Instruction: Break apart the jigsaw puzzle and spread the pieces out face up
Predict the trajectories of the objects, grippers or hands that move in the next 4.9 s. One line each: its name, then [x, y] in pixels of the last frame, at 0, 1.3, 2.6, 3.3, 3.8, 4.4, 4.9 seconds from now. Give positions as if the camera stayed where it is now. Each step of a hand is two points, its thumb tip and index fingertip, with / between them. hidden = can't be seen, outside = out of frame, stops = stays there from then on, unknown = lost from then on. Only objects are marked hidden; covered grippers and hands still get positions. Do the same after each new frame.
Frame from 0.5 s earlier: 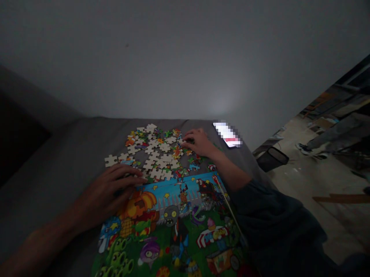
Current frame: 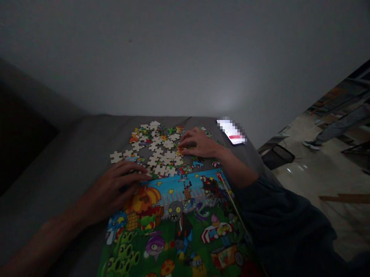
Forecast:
green jigsaw piece: hidden hidden hidden [120, 160] [107, 172] hidden hidden
left hand: [138, 181]/[152, 179] [139, 181]/[151, 178] [166, 169]/[168, 167] [121, 155]/[126, 156] [114, 162]/[109, 170] [128, 158]/[131, 157] [141, 160]/[144, 156]
right hand: [181, 153]/[179, 147] [177, 159]/[179, 154] [174, 155]/[168, 157] [178, 150]/[170, 134] [178, 151]/[175, 145] [183, 152]/[184, 148] [183, 139]/[187, 139]

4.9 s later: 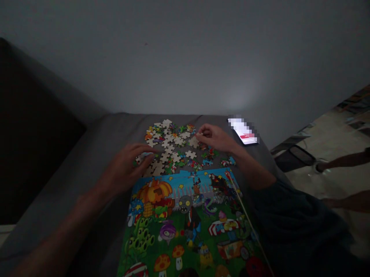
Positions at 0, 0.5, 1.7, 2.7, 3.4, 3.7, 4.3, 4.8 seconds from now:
cream-backed jigsaw piece: [194, 142] [171, 161] hidden hidden hidden hidden hidden hidden
left hand: [155, 156]/[157, 152] [168, 161]/[169, 162] unknown
right hand: [194, 137]/[197, 137] [168, 163]/[174, 160] [189, 158]/[186, 151] [185, 149]/[186, 152] [182, 150]/[181, 150] [174, 164]/[172, 156] [176, 158]/[176, 153] [171, 164]/[166, 163]

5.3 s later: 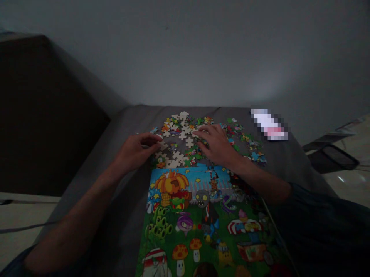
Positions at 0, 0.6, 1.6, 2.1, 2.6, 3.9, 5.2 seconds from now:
cartoon puzzle picture board: [204, 213] [204, 213] [204, 213] [204, 213] [204, 213] [206, 223] [199, 216]
cream-backed jigsaw piece: hidden hidden [168, 162] [168, 162] [167, 163] [169, 162] [163, 150]
left hand: [161, 144]/[162, 143] [165, 154]/[166, 153] [163, 160]/[166, 145] [164, 164]/[166, 145] [160, 158]/[166, 147] [172, 169]/[178, 155] [169, 139]/[167, 139]
right hand: [196, 142]/[189, 135] [183, 157]/[178, 153] [179, 167]/[172, 166] [180, 166]/[177, 165] [183, 165]/[178, 164] [192, 195]/[185, 176] [170, 159]/[176, 152]

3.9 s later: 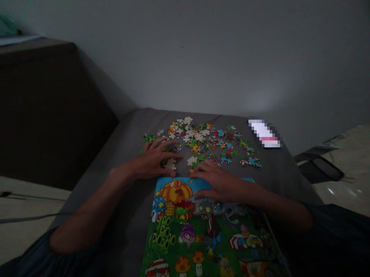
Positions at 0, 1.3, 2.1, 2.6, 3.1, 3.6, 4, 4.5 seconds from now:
cartoon puzzle picture board: [208, 224] [201, 217] [201, 217] [201, 217] [207, 226] [205, 220] [205, 223] [204, 214]
cream-backed jigsaw piece: [172, 164] [167, 152] hidden hidden hidden hidden hidden hidden
cream-backed jigsaw piece: hidden hidden [206, 169] [234, 151] hidden hidden hidden hidden
left hand: [174, 171]/[180, 158] [173, 142]/[171, 141] [202, 167]/[203, 164] [189, 155]/[191, 151] [199, 183]/[202, 179] [196, 175]/[199, 176] [198, 176]/[201, 177] [184, 153]/[184, 147]
right hand: [193, 197]/[187, 178] [173, 161]/[179, 155] [209, 170]/[207, 171] [232, 152]/[226, 150] [227, 180]/[224, 179] [220, 177]/[218, 177] [226, 179]/[223, 180] [219, 178]/[215, 172]

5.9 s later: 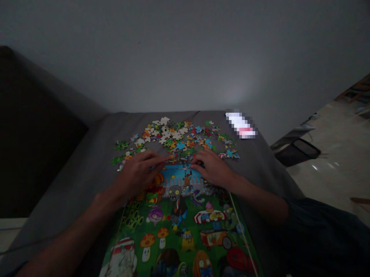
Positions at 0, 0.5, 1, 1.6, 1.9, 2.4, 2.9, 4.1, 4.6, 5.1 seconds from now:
purple jigsaw piece: hidden hidden [177, 132] [166, 148] [167, 148] hidden hidden hidden hidden hidden
left hand: [164, 162]/[170, 157] [162, 157]/[168, 151] [172, 170]/[179, 160] [165, 160]/[170, 153] [168, 162]/[170, 158] [164, 160]/[167, 154] [153, 155]/[159, 157] [161, 132]/[165, 128] [141, 124]/[145, 123] [148, 137]/[149, 132]
right hand: [191, 167]/[192, 168] [190, 158]/[188, 156] [178, 134]/[175, 135] [167, 144]/[166, 141] [169, 144]/[168, 140] [188, 124]/[186, 124] [185, 125]/[185, 128] [180, 135]/[179, 134] [176, 138]/[175, 135] [177, 135]/[177, 131]

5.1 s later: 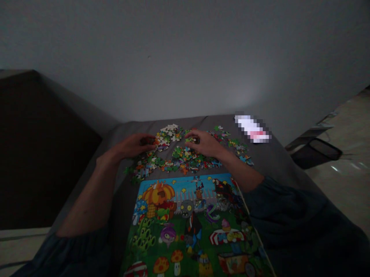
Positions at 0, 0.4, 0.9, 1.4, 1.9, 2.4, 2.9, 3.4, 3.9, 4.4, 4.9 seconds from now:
cream-backed jigsaw piece: hidden hidden hidden hidden hidden [180, 137] [180, 139] [181, 139] [186, 141] [191, 130] hidden
left hand: [156, 146]/[157, 140] [165, 149]/[167, 143] [165, 142]/[163, 143] [168, 150]/[164, 155] [160, 150]/[163, 143] [161, 141]/[162, 143] [162, 146]/[159, 150] [167, 147]/[165, 147] [164, 142]/[163, 138] [163, 140]/[166, 140] [160, 136]/[163, 135]
right hand: [186, 143]/[185, 139] [182, 144]/[174, 138] [185, 139]/[183, 140] [190, 138]/[185, 135] [186, 141]/[183, 139] [185, 142]/[184, 141] [187, 138]/[183, 135] [184, 140]/[182, 139] [184, 141]/[183, 143] [190, 129]/[187, 130] [176, 133]/[174, 130]

